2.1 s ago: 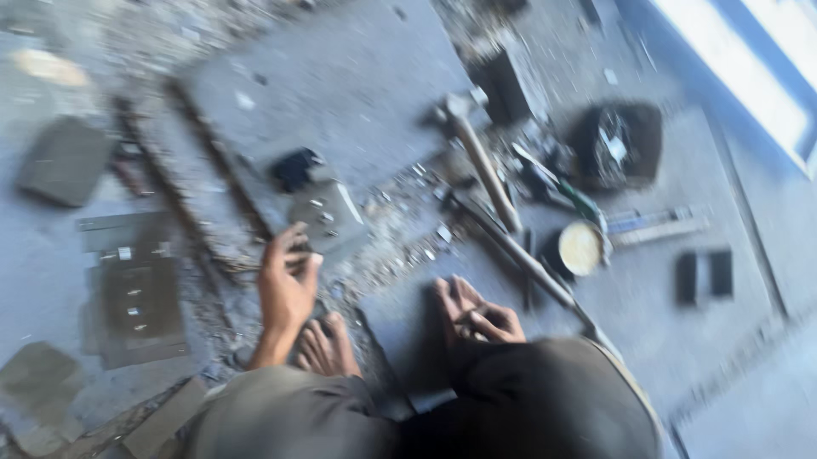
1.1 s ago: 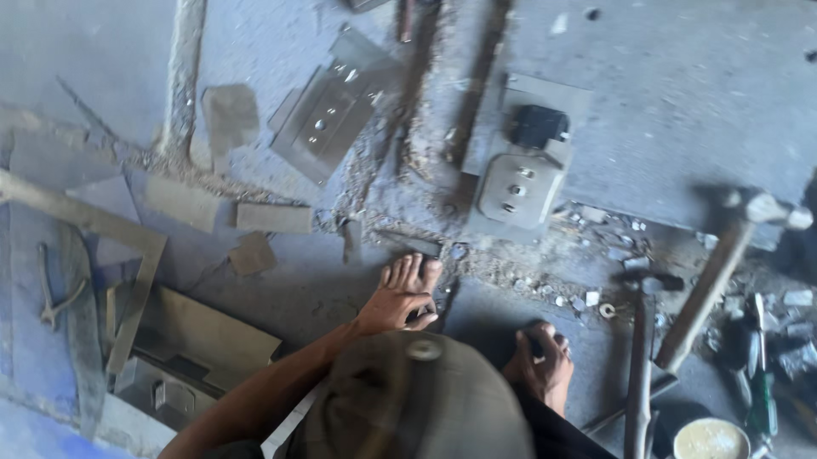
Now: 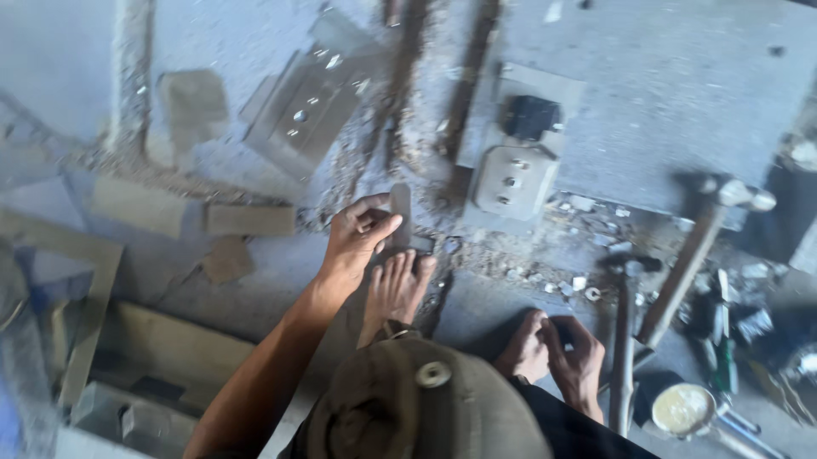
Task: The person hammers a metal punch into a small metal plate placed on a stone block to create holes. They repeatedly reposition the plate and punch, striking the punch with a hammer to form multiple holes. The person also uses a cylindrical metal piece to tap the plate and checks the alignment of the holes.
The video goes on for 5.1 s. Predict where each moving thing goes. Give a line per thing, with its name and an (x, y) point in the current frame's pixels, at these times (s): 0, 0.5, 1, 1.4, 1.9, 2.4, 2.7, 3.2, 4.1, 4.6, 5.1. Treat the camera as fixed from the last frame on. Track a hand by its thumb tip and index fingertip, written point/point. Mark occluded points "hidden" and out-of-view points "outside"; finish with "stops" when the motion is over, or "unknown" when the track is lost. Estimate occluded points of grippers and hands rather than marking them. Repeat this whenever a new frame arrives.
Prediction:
small oblong metal plate: (401, 214) (500, 187) (458, 184) (466, 184) (455, 183) stops
round tin of yellow grease: (683, 409) (683, 409) (683, 409) (683, 409) (687, 384) (692, 382) (696, 386) stops
left hand: (397, 221)/(394, 203) (489, 200)/(489, 191) (442, 190)/(440, 183) (448, 191)/(447, 187) (436, 192)/(434, 191) (440, 195)/(441, 192) (439, 194)/(438, 191) (441, 192)/(441, 189) (436, 192)/(434, 188) stops
right hand: (545, 322)/(549, 318) (578, 341)/(580, 339) (652, 384)/(690, 390) (654, 385)/(677, 384) (638, 365)/(710, 402) (638, 365)/(723, 400) (644, 367)/(728, 404) (637, 380)/(664, 381) (649, 387)/(671, 386) (654, 390)/(681, 392) (648, 387)/(675, 387)

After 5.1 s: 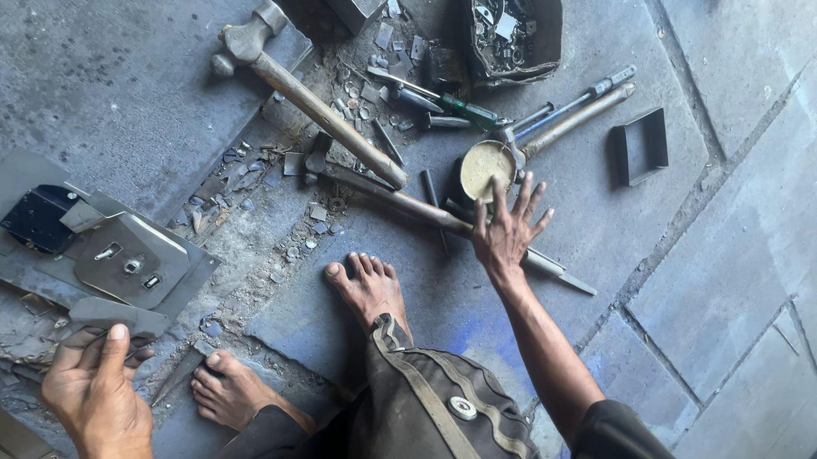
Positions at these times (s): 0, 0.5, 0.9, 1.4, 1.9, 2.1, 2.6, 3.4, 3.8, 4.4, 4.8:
small oblong metal plate: (119, 316) (120, 316) (118, 316) (117, 319) (120, 318) (123, 315) (116, 312) (119, 338) (114, 343) (111, 347) (101, 346)
left hand: (125, 334)/(119, 337) (127, 335)/(122, 336) (125, 334)/(120, 336) (124, 335)/(119, 337) (127, 336)/(122, 339) (128, 333)/(122, 336) (128, 333)/(122, 333) (117, 349)/(117, 344) (115, 356)/(115, 348) (111, 360)/(110, 353) (103, 359)/(103, 353)
right hand: (478, 203)/(494, 178) (485, 205)/(498, 188) (483, 200)/(500, 177) (475, 215)/(487, 198) (495, 210)/(501, 205) (557, 207)/(571, 184) (486, 212)/(472, 183) (148, 278)/(137, 238) (150, 268)/(149, 234) (161, 261)/(162, 234) (188, 297)/(181, 268)

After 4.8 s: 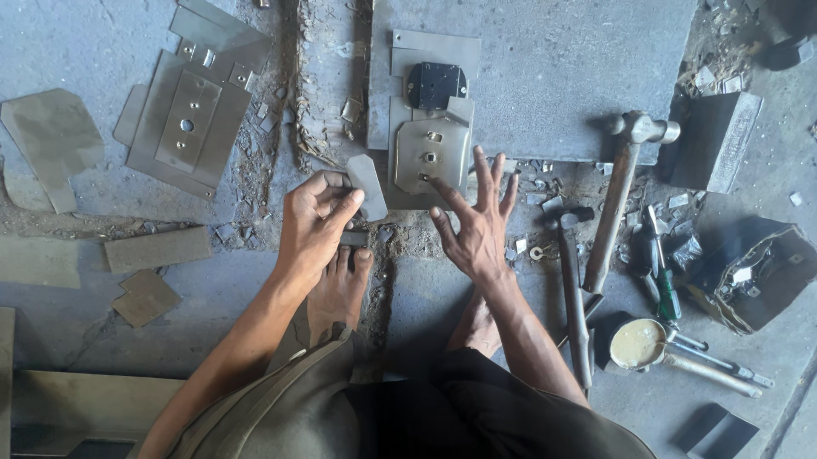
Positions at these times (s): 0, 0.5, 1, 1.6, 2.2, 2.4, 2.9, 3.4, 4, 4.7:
small oblong metal plate: (368, 186) (365, 185) (364, 184) (362, 184) (361, 184) (361, 185) (361, 183) (363, 184) (354, 190) (379, 160)
left hand: (361, 196)/(360, 191) (357, 195)/(357, 190) (358, 195)/(358, 189) (356, 195)/(353, 190) (354, 194)/(354, 189) (354, 194)/(354, 189) (354, 193)/(353, 190) (359, 194)/(356, 191) (352, 200)/(351, 193) (376, 173)/(372, 167)
right hand: (431, 210)/(432, 181) (432, 207)/(434, 180) (434, 195)/(435, 167) (433, 184)/(437, 168) (428, 178)/(429, 158) (434, 183)/(435, 167) (437, 194)/(433, 164) (437, 177)/(435, 154) (637, 157)/(670, 158) (544, 295)/(545, 283)

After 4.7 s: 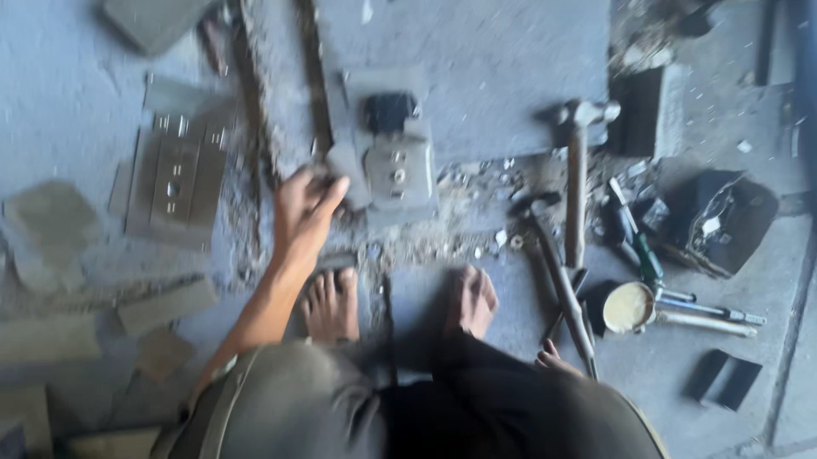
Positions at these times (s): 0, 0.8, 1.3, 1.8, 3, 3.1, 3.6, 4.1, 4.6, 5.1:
small oblong metal plate: (347, 176) (389, 162) (394, 162) (343, 158) (371, 108) (379, 104) (422, 121) stops
thin metal punch: (567, 301) (567, 301) (567, 301) (567, 301) (567, 301) (567, 301) (567, 301) (566, 310) (621, 297) (436, 261)
round tin of yellow grease: (628, 307) (628, 307) (628, 307) (628, 307) (628, 307) (628, 307) (628, 307) (628, 307) (628, 307) (611, 303)
small dark-headed hammer: (559, 280) (559, 280) (559, 280) (559, 280) (559, 280) (559, 280) (562, 263) (529, 269) stops
left hand: (345, 187)/(341, 183) (385, 174)/(380, 169) (388, 176)/(381, 170) (352, 171)/(356, 158) (368, 133)/(362, 106) (365, 133)/(360, 104) (329, 186)/(330, 169) (417, 152)/(430, 134) (468, 270)/(481, 235) (430, 271)/(431, 278)
right hand: (526, 277)/(527, 267) (410, 175)/(418, 166) (409, 176)/(420, 165) (445, 209)/(448, 197) (518, 227)/(515, 220) (530, 242)/(529, 238) (571, 317)/(575, 315) (579, 276)/(590, 269) (605, 279)/(620, 266) (570, 300)/(625, 314)

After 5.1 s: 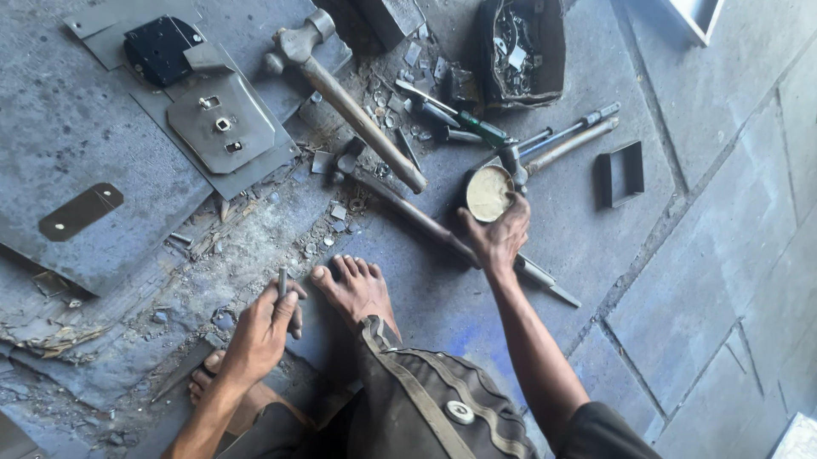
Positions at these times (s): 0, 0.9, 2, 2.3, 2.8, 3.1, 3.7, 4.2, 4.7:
small oblong metal plate: (80, 212) (80, 212) (66, 221) (56, 221) (38, 222) hidden hidden hidden hidden
large ball-peen hammer: (347, 105) (347, 105) (347, 105) (347, 105) (337, 103) (319, 142) (65, 135) (31, 188) (6, 185)
thin metal punch: (283, 291) (258, 287) (43, 237) (33, 235) (8, 234) (59, 149) (89, 148) (83, 165) (111, 162)
round tin of yellow grease: (490, 194) (457, 169) (394, 219) stops
left hand: (296, 297)/(305, 300) (274, 291)/(282, 293) (2, 251)/(1, 249) outside outside (60, 155)/(74, 153) (87, 173)/(95, 150) (91, 171)/(98, 164) (107, 180)/(113, 167)
right hand: (463, 213)/(513, 191) (442, 192)/(489, 161) (425, 250)/(429, 217) (408, 229)/(413, 204) (360, 134)/(371, 116) (348, 176)/(355, 173) (239, 190)/(234, 165) (188, 219)/(200, 183) (191, 222)/(188, 166)

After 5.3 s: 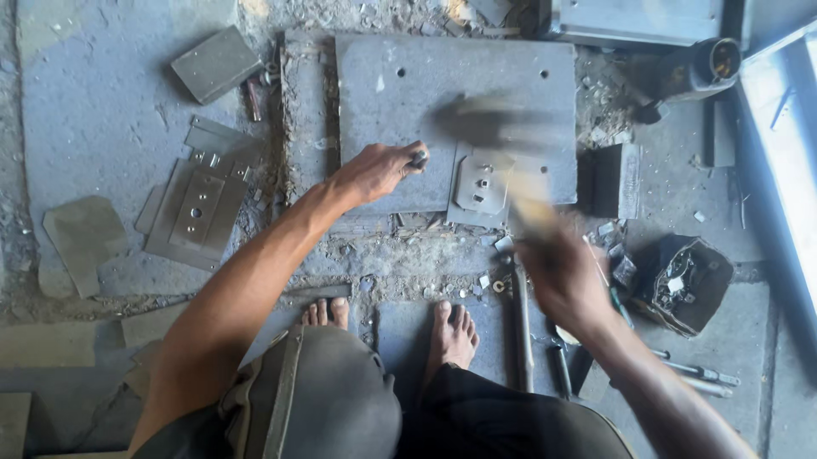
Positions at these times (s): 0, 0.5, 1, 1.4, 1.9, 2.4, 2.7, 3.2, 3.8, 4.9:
large ball-peen hammer: (523, 185) (471, 183) (512, 197) (486, 195) (410, 187) (497, 223) (503, 253) (500, 260) (505, 262) (504, 184)
thin metal punch: (417, 159) (409, 161) (411, 162) (378, 124) (328, 165) (292, 195) (289, 200) (297, 155) (345, 130) (412, 146)
left hand: (407, 162)/(417, 161) (408, 164)/(414, 156) (403, 169)/(411, 162) (392, 127)/(395, 120) (380, 131)/(368, 123) (382, 167)/(375, 136) (377, 178)/(375, 153) (302, 163)/(305, 155) (360, 133)/(344, 113) (406, 142)/(404, 171)
right hand: (508, 237)/(512, 208) (502, 246)/(512, 209) (509, 257)/(524, 214) (489, 247)/(500, 216) (420, 217)/(431, 194) (483, 270)/(491, 248) (489, 290)/(500, 266) (489, 297)/(501, 272) (493, 299)/(503, 276) (523, 246)/(528, 213)

